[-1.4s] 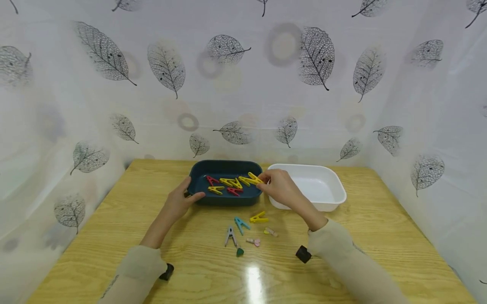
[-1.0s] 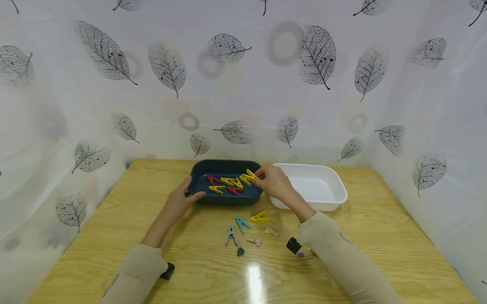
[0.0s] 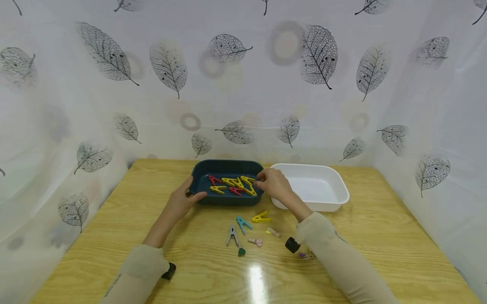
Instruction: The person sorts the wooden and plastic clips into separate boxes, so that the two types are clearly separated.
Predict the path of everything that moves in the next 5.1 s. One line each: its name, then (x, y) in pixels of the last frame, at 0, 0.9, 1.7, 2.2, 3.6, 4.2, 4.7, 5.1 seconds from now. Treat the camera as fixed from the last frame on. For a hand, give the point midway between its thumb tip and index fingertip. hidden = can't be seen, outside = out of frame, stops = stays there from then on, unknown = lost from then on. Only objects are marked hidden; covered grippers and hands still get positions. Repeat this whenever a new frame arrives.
yellow plastic clip: (260, 218) (260, 218) (260, 218) (260, 218) (258, 219) (260, 215) (252, 201) (244, 189)
right hand: (254, 181) (261, 190) (263, 206) (261, 215) (261, 223) (262, 219) (254, 205) (244, 195)

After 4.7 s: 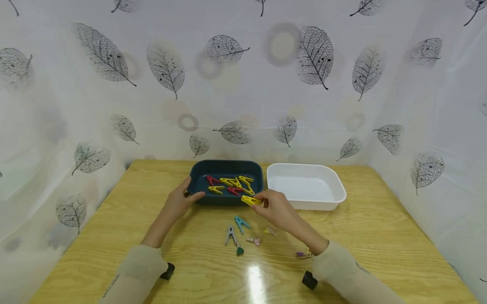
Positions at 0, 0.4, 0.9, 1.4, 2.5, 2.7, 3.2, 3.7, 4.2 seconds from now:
yellow plastic clip: (250, 201) (242, 189) (228, 176) (214, 171) (200, 188) stops
right hand: (252, 204) (242, 195) (227, 181) (212, 176) (206, 173) (210, 173) (225, 176) (239, 185) (252, 204)

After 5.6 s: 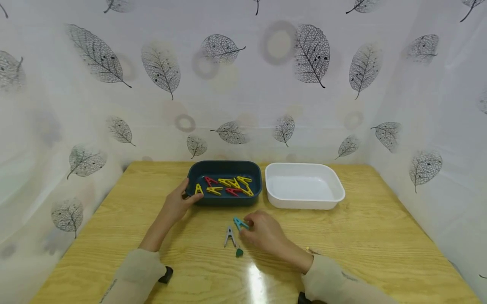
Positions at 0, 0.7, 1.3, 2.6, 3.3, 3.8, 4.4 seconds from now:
blue plastic clip: (240, 224) (241, 223) (241, 224) (240, 191) (238, 180) (225, 181) (212, 178)
right hand: (243, 229) (242, 230) (245, 228) (245, 194) (240, 182) (228, 183) (213, 181)

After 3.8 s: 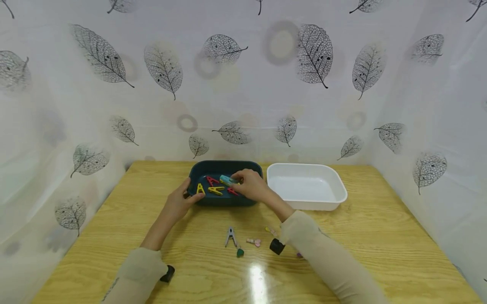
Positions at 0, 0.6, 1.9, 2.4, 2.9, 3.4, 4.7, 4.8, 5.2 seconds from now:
blue plastic clip: (227, 181) (214, 178) (207, 184) stops
right hand: (229, 183) (215, 181) (211, 173) (225, 185) (236, 207) (241, 224) (223, 240) (222, 240) (220, 243)

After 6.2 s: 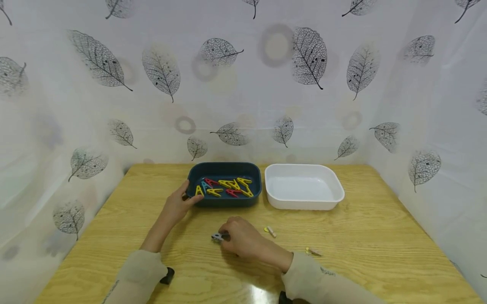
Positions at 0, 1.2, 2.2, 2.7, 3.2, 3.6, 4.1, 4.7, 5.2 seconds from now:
grey plastic clip: (218, 238) (243, 188) (252, 169) (246, 186) stops
right hand: (221, 239) (241, 191) (253, 175) (249, 177) (250, 173) (257, 171) (272, 178) (291, 194) (309, 198)

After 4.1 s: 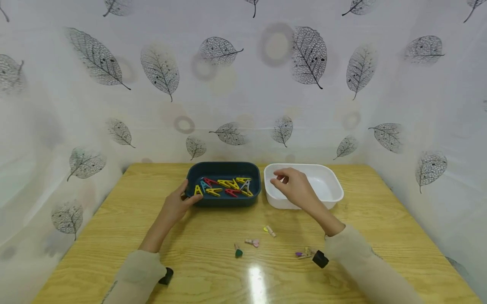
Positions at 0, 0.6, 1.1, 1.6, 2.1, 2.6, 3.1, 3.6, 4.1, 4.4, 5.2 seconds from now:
right hand: (272, 178) (291, 194) (309, 198) (333, 194) (343, 190) (338, 187) stops

